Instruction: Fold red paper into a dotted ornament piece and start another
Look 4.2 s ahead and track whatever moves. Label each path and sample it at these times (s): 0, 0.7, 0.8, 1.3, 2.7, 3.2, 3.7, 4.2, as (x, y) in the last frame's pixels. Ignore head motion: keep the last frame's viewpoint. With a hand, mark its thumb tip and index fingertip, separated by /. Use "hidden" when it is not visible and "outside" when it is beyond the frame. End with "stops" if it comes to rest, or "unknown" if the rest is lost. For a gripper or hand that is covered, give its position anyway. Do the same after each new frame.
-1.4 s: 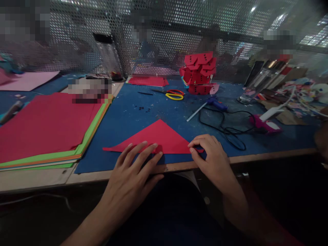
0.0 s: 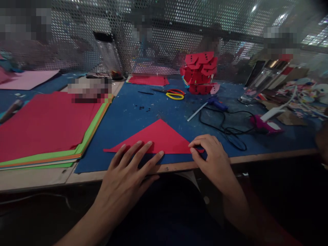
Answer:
left hand: (155, 170)/(163, 152) (146, 172)/(150, 151) (145, 173)/(147, 150) (136, 175)/(135, 149) (149, 148)/(149, 150) (149, 146)/(148, 150) (149, 146)/(143, 149) (148, 143)/(140, 147)
right hand: (194, 149)/(191, 148) (195, 149)/(191, 148) (194, 149)/(191, 148) (184, 153)/(183, 150) (179, 147)/(178, 147) (166, 149)/(167, 149) (163, 145)/(167, 148) (163, 145)/(170, 146)

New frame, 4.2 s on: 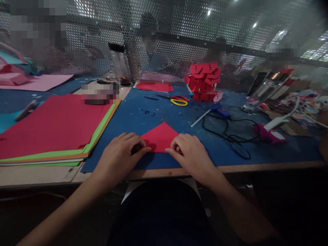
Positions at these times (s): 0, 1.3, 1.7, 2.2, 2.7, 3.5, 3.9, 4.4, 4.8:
left hand: (152, 146)/(144, 150) (141, 146)/(134, 149) (140, 147)/(133, 150) (137, 147)/(132, 145) (132, 146)/(132, 146) (123, 145)/(131, 147) (143, 149)/(144, 149) (151, 148)/(151, 151) (150, 146)/(150, 149)
right hand: (167, 149)/(173, 151) (174, 150)/(179, 152) (175, 148)/(183, 152) (176, 148)/(184, 151) (181, 148)/(189, 151) (199, 146)/(194, 145) (199, 146)/(194, 146) (188, 146)/(186, 145) (165, 149)/(169, 151)

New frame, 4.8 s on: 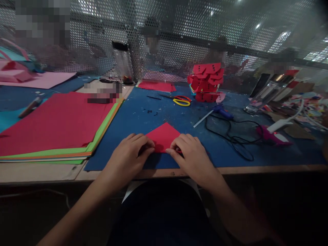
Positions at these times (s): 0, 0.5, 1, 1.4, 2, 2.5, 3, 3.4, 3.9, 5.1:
left hand: (153, 146)/(153, 149) (152, 147)/(152, 149) (153, 148)/(157, 150) (166, 171)/(164, 152) (166, 174)/(164, 152) (165, 173)/(164, 152) (165, 173)/(165, 152) (164, 172)/(164, 152) (154, 160)/(159, 151) (127, 145)/(124, 147)
right hand: (168, 149)/(172, 151) (168, 148)/(172, 151) (169, 148)/(172, 150) (168, 148)/(170, 151) (181, 149)/(182, 152) (189, 149)/(192, 153) (199, 148)/(200, 151) (212, 147)/(208, 145) (173, 156)/(168, 153) (174, 155)/(170, 153)

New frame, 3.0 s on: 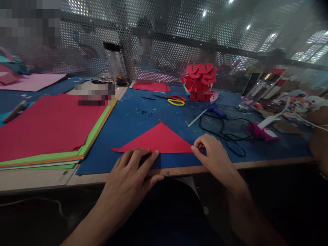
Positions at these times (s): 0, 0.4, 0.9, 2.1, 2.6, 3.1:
left hand: (160, 173)/(160, 152) (159, 172)/(159, 152) (149, 161)/(154, 151) (121, 147)/(118, 149) (137, 158)/(145, 153) (142, 151)/(143, 153)
right hand: (194, 147)/(195, 150) (206, 146)/(202, 143) (168, 156)/(163, 153) (169, 155)/(165, 153) (169, 156)/(165, 154) (170, 152)/(169, 153)

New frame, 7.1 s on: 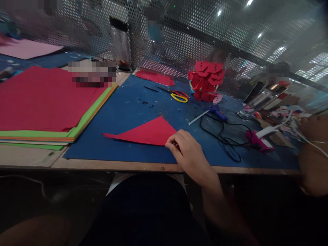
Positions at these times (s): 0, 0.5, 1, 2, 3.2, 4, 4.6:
right hand: (168, 143)/(169, 147) (168, 143)/(169, 146) (168, 144)/(169, 148) (167, 144)/(173, 148) (184, 143)/(187, 147) (188, 143)/(191, 144) (195, 144)/(189, 143)

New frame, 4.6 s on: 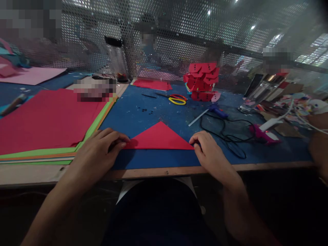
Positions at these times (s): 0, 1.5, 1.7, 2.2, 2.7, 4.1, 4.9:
left hand: (123, 140)/(127, 141) (155, 173)/(149, 148) (157, 177)/(153, 148) (161, 176)/(158, 149) (167, 179)/(164, 150) (174, 176)/(172, 149) (171, 177)/(172, 150)
right hand: (197, 144)/(191, 144) (197, 145)/(190, 146) (197, 145)/(191, 146) (197, 145)/(191, 146) (198, 146)/(191, 146) (182, 141)/(180, 141) (188, 146)/(182, 144)

